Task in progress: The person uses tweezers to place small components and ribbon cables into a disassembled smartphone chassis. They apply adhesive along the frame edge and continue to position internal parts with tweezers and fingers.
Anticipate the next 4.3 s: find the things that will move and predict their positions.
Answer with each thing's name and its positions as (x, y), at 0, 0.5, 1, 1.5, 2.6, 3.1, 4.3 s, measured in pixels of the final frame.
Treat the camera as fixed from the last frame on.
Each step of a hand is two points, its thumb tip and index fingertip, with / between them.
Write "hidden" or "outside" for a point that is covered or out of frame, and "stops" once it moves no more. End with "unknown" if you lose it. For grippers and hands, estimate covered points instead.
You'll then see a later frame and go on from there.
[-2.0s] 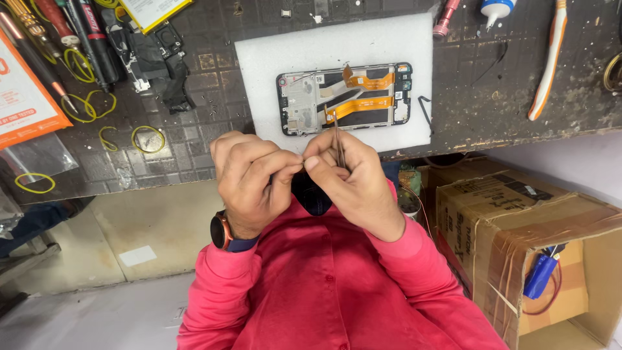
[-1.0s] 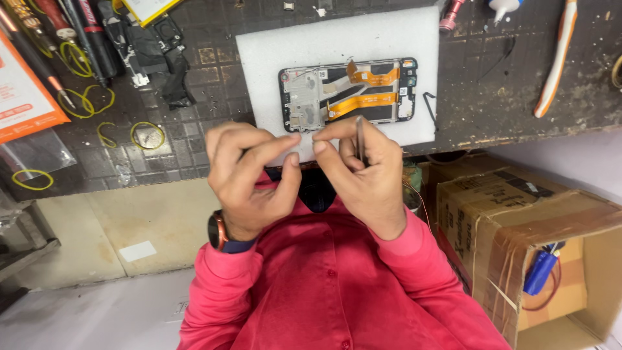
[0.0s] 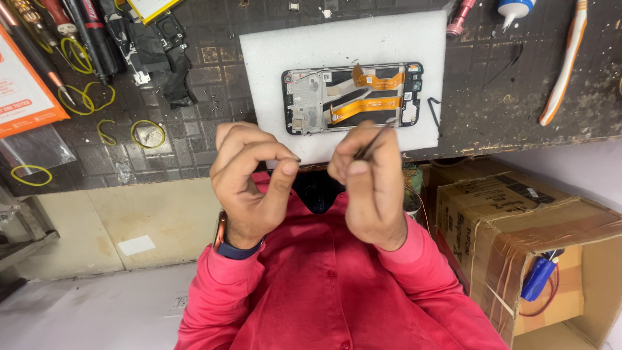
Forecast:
metal tweezers: (370, 144) (373, 119) (369, 112) (370, 110) (352, 91) (351, 89) (352, 99)
tiny dark phone component: (298, 160) (292, 136) (297, 132) (297, 131) (287, 117) stops
left hand: (296, 156)/(288, 157) (289, 135)/(282, 138) (293, 131)/(286, 133) (294, 130)/(287, 132) (279, 135)/(272, 114) (280, 136)/(273, 115) (281, 134)/(278, 113)
right hand: (353, 158)/(346, 151) (373, 122)/(375, 107) (361, 110)/(370, 98) (360, 109)/(369, 99) (338, 93)/(346, 78) (335, 92)/(345, 78) (336, 102)/(347, 94)

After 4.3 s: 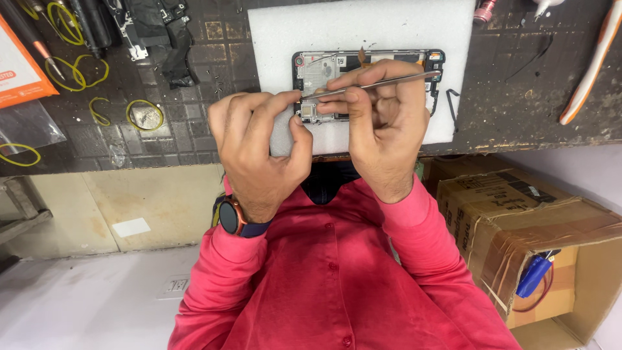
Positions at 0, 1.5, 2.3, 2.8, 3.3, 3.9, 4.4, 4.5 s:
metal tweezers: (370, 86) (404, 98) (543, 82) (555, 88) (365, 142) (361, 144) (367, 144) (373, 145)
left hand: (291, 119)/(290, 96) (292, 119)/(289, 94) (291, 65)/(316, 48) outside outside outside outside outside
right hand: (353, 87)/(366, 79) (395, 98)/(409, 88) (535, 89)/(564, 79) (545, 92)/(585, 89) (346, 129)/(368, 135) (341, 127)/(358, 133) (344, 128)/(365, 135) (353, 134)/(378, 137)

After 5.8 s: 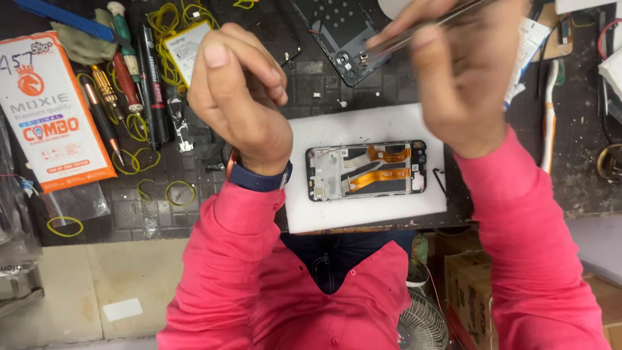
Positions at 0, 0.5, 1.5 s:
metal tweezers: (428, 26) (371, 69) (405, 60)
left hand: (210, 48)/(267, 80) (203, 44)/(263, 77) (189, 36)/(255, 71)
right hand: (435, 36)/(453, 11) (351, 77)/(364, 62) (386, 80)/(409, 62)

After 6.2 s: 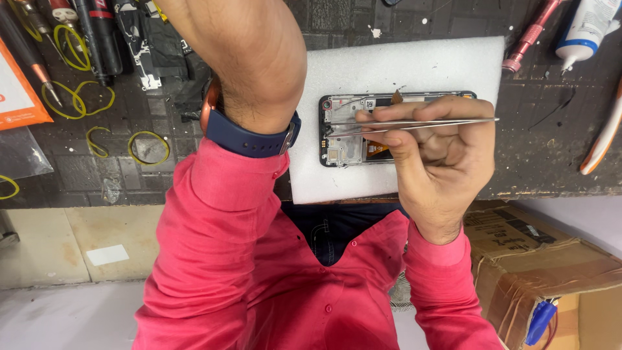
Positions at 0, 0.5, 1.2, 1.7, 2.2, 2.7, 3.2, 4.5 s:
metal tweezers: (413, 124) (434, 127) (546, 103) (560, 107) (549, 140) (538, 144) (534, 147) (532, 138)
small square black and silver component: (328, 130) (341, 133) (449, 92) (464, 99) (481, 47) (494, 56) (481, 51) hidden
right hand: (395, 124)/(429, 111) (414, 125)/(450, 119) (559, 117)/(605, 87) (588, 127)/(597, 105) (548, 154)/(601, 161) (533, 144)/(564, 142) (530, 150)/(585, 159) (517, 137)/(577, 143)

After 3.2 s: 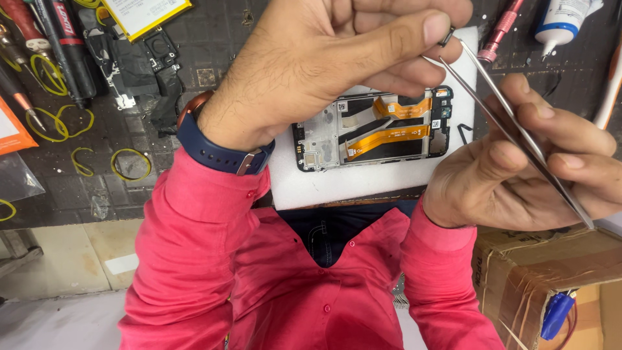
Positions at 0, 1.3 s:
left hand: (429, 25)/(452, 8) (429, 46)/(432, 31)
right hand: (512, 140)/(576, 146) (495, 128)/(564, 130)

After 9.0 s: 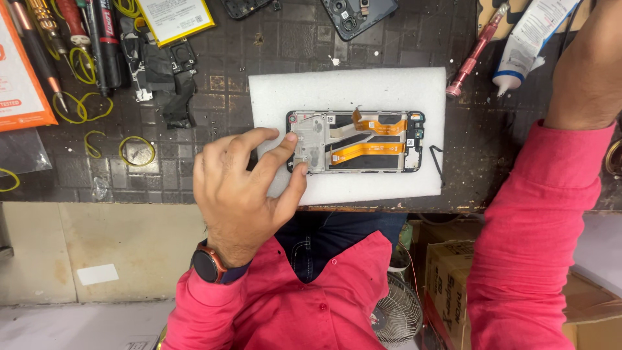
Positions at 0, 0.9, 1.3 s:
left hand: (299, 164)/(290, 140) (296, 166)/(288, 138) (287, 166)/(287, 138)
right hand: (614, 2)/outside (601, 19)/(586, 13) (596, 20)/(575, 24)

